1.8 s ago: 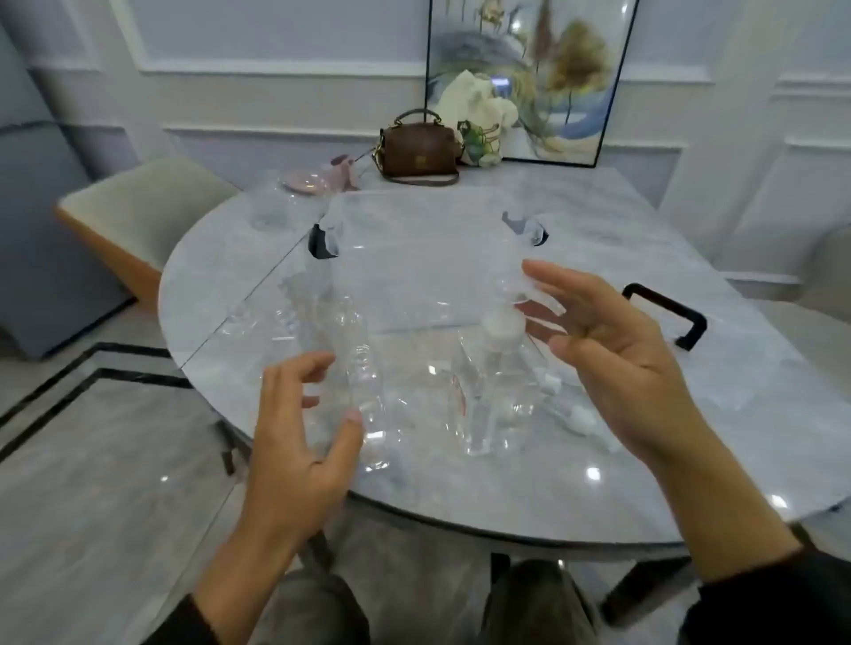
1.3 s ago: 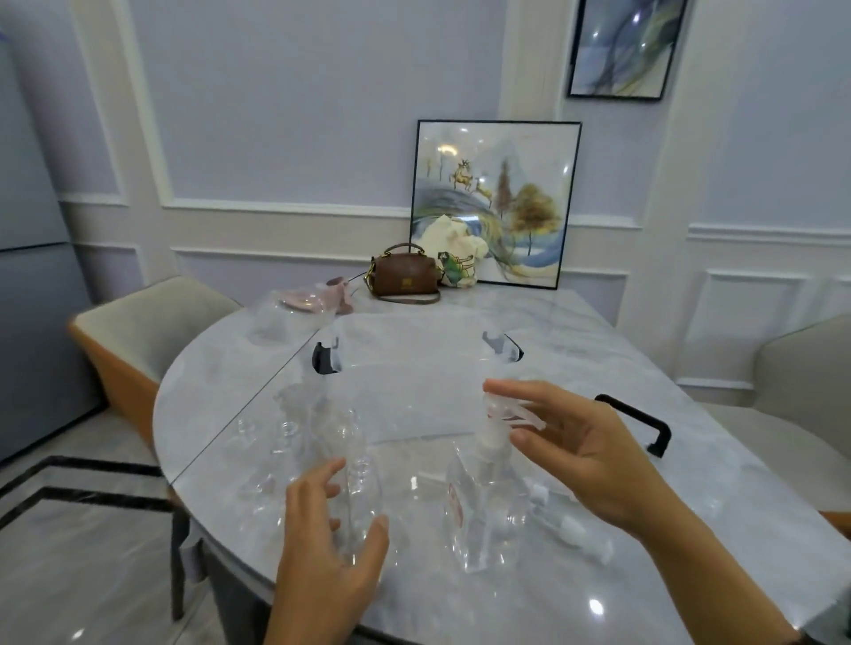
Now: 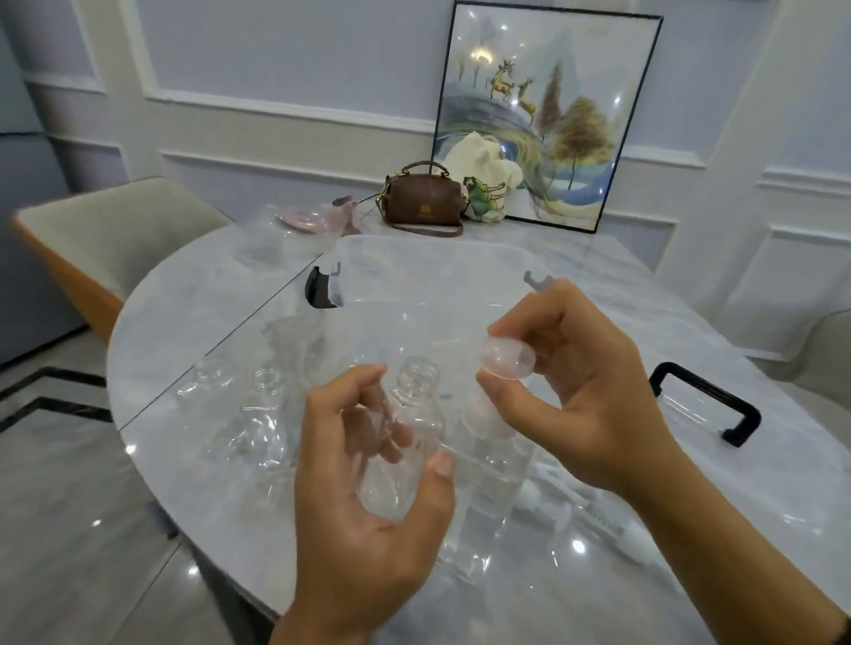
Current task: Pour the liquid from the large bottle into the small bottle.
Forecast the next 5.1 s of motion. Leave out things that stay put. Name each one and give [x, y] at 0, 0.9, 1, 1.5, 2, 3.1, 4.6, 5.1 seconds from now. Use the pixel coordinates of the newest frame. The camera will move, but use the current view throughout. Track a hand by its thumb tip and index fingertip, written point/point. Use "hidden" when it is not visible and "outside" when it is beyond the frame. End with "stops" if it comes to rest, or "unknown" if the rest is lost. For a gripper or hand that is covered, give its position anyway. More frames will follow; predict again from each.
small clear square bottle: [402, 439] [383, 418] [398, 412] [410, 415] [404, 412] [401, 421] [384, 437] [390, 419]
large clear pump bottle: [484, 484] [470, 467] [471, 464] [481, 456] [486, 461] [479, 463] [454, 478] [465, 471]
left hand: [441, 454]/[388, 372] [422, 427]/[377, 349] [439, 424]/[392, 344] [445, 432]/[406, 346] [448, 416]/[404, 333] [443, 427]/[401, 340] [432, 448]/[405, 346] [433, 453]/[393, 325]
right hand: [479, 376]/[499, 350] [463, 356]/[472, 330] [464, 353]/[470, 328] [522, 320]/[449, 364] [503, 338]/[443, 392] [491, 345]/[446, 398] [432, 276]/[390, 352] [457, 245]/[393, 350]

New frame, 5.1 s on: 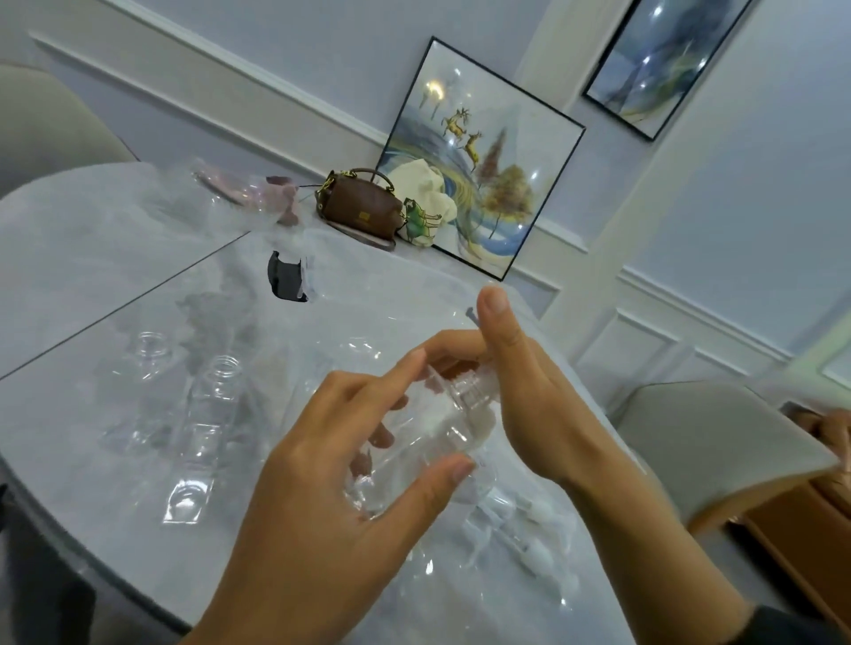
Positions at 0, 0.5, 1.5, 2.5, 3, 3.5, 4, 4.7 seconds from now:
small clear square bottle: [419, 436] [409, 431] [397, 449] [400, 432] [372, 438] [389, 429] [386, 427] [379, 421]
large clear pump bottle: [452, 489] [437, 494] [438, 493] [431, 491] [413, 496] [423, 491] [420, 492] [415, 493]
left hand: [465, 473]/[426, 347] [450, 470]/[416, 351] [444, 472]/[413, 359] [448, 464]/[409, 345] [419, 467]/[392, 352] [432, 463]/[402, 348] [429, 462]/[396, 345] [426, 449]/[394, 342]
right hand: [500, 290]/[397, 366] [475, 312]/[409, 360] [464, 362]/[428, 402] [468, 347]/[422, 363] [446, 380]/[415, 383] [475, 351]/[414, 388] [474, 348]/[408, 366] [454, 352]/[420, 402]

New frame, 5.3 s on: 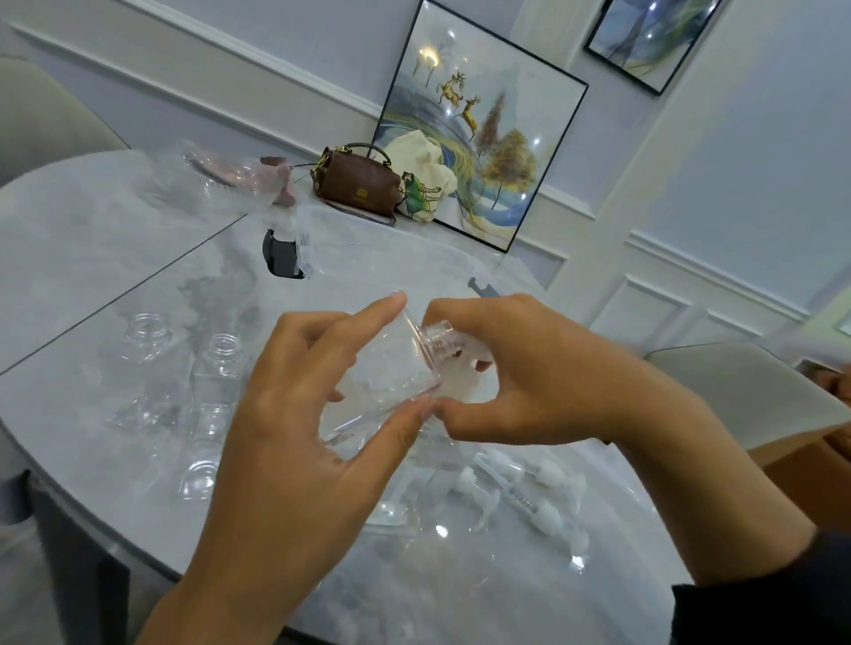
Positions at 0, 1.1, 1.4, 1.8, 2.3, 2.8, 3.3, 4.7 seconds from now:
small clear square bottle: [380, 376] [377, 387] [373, 397] [385, 385] [371, 397] [374, 384] [370, 381] [355, 386]
left hand: [438, 407]/[398, 295] [429, 415]/[398, 306] [426, 427]/[401, 318] [423, 410]/[391, 304] [414, 419]/[394, 334] [422, 408]/[395, 314] [416, 410]/[393, 312] [394, 417]/[381, 317]
right hand: [419, 405]/[418, 364] [408, 405]/[418, 366] [402, 405]/[413, 367] [408, 395]/[428, 370] [395, 394]/[420, 374] [400, 386]/[430, 371] stops

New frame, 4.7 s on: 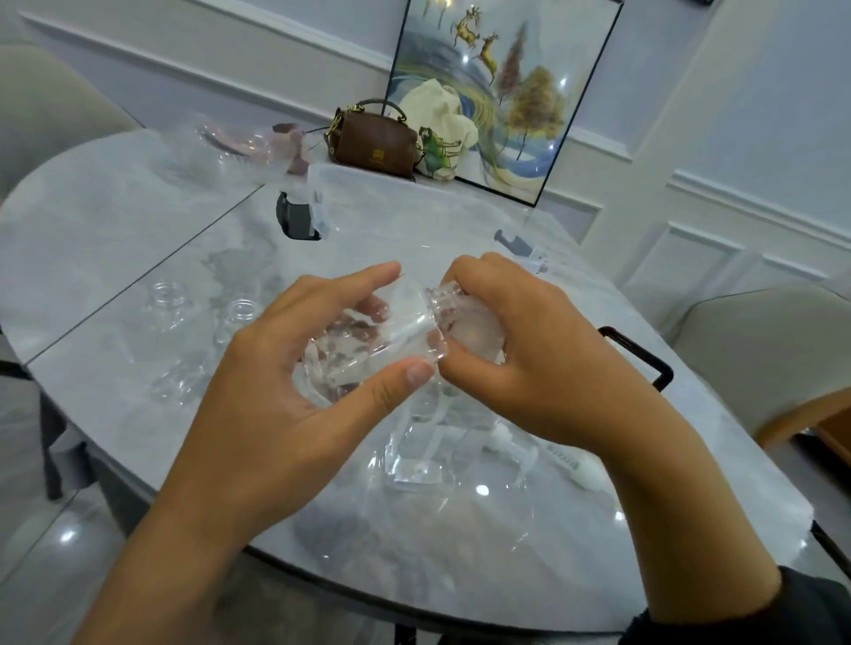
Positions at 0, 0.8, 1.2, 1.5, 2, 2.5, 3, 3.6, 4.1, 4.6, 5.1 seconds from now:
small clear square bottle: [375, 340] [380, 341] [389, 333] [378, 331] [385, 335] [375, 335] [389, 326] [390, 332] [390, 349] [379, 343] [389, 334]
left hand: [419, 371]/[398, 266] [440, 372]/[385, 283] [439, 363]/[395, 271] [426, 358]/[386, 267] [452, 361]/[401, 272] [453, 381]/[399, 292] [452, 365]/[405, 270] [439, 357]/[406, 274] [436, 359]/[402, 283] [440, 360]/[394, 273] [446, 376]/[407, 277]
right hand: [422, 340]/[433, 321] [434, 352]/[440, 317] [446, 336]/[442, 307] [430, 338]/[438, 310] [432, 340]/[437, 295] [423, 340]/[432, 310] [470, 366]/[430, 259] [415, 173]/[379, 270] [417, 173]/[377, 281] [405, 167]/[369, 284] [397, 146]/[377, 277]

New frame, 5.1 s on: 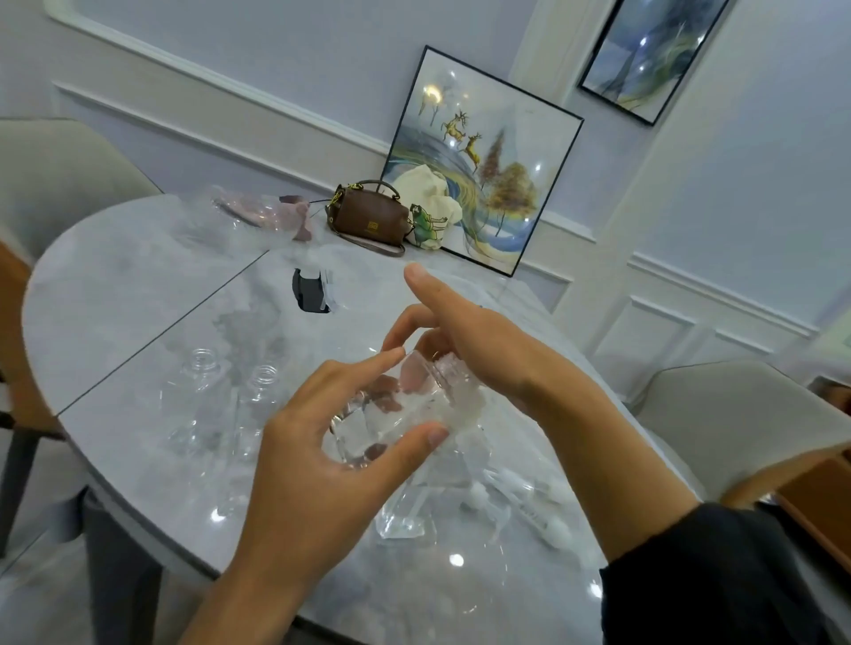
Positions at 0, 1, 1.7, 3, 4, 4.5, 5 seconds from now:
small clear square bottle: [396, 404] [385, 409] [385, 416] [387, 409] [370, 404] [376, 406] [388, 394]
large clear pump bottle: [425, 476] [421, 480] [418, 485] [422, 479] [410, 484] [411, 483] [425, 475]
left hand: [439, 440]/[412, 361] [427, 433]/[394, 357] [423, 438]/[394, 366] [429, 428]/[382, 342] [417, 426]/[370, 362] [422, 425]/[383, 359] [434, 428]/[393, 351]
right hand: [407, 261]/[383, 353] [400, 277]/[391, 354] [408, 277]/[384, 365] [438, 247]/[394, 351] [426, 255]/[388, 357] [415, 275]/[377, 364] [425, 259]/[386, 359]

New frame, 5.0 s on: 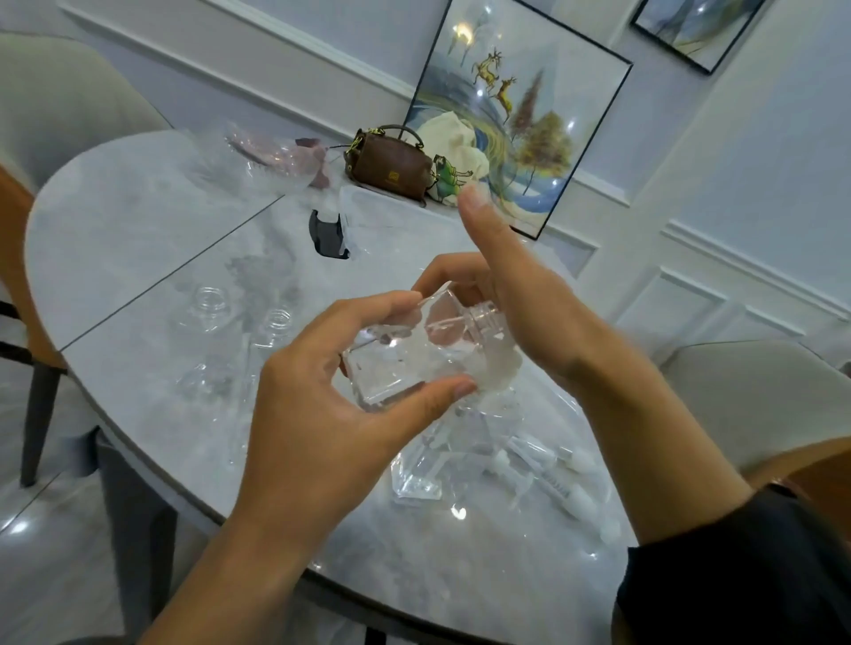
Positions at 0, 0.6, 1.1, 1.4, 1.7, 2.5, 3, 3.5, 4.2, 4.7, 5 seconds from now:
small clear square bottle: [416, 347] [415, 346] [404, 352] [411, 350] [414, 343] [420, 350] [414, 365] [423, 356] [423, 354] [408, 364] [418, 365]
left hand: [468, 388]/[423, 299] [469, 393]/[422, 301] [458, 394]/[420, 306] [462, 394]/[421, 302] [466, 388]/[422, 295] [474, 384]/[427, 298] [465, 398]/[427, 319] [474, 388]/[430, 302] [473, 392]/[433, 312] [465, 399]/[426, 323] [473, 401]/[435, 320]
right hand: [466, 192]/[411, 310] [477, 182]/[421, 306] [458, 214]/[408, 315] [469, 201]/[417, 315] [480, 179]/[424, 307] [465, 187]/[419, 307] [457, 219]/[408, 320] [479, 188]/[426, 304] [479, 200]/[428, 312] [457, 216]/[411, 322] [468, 213]/[421, 321]

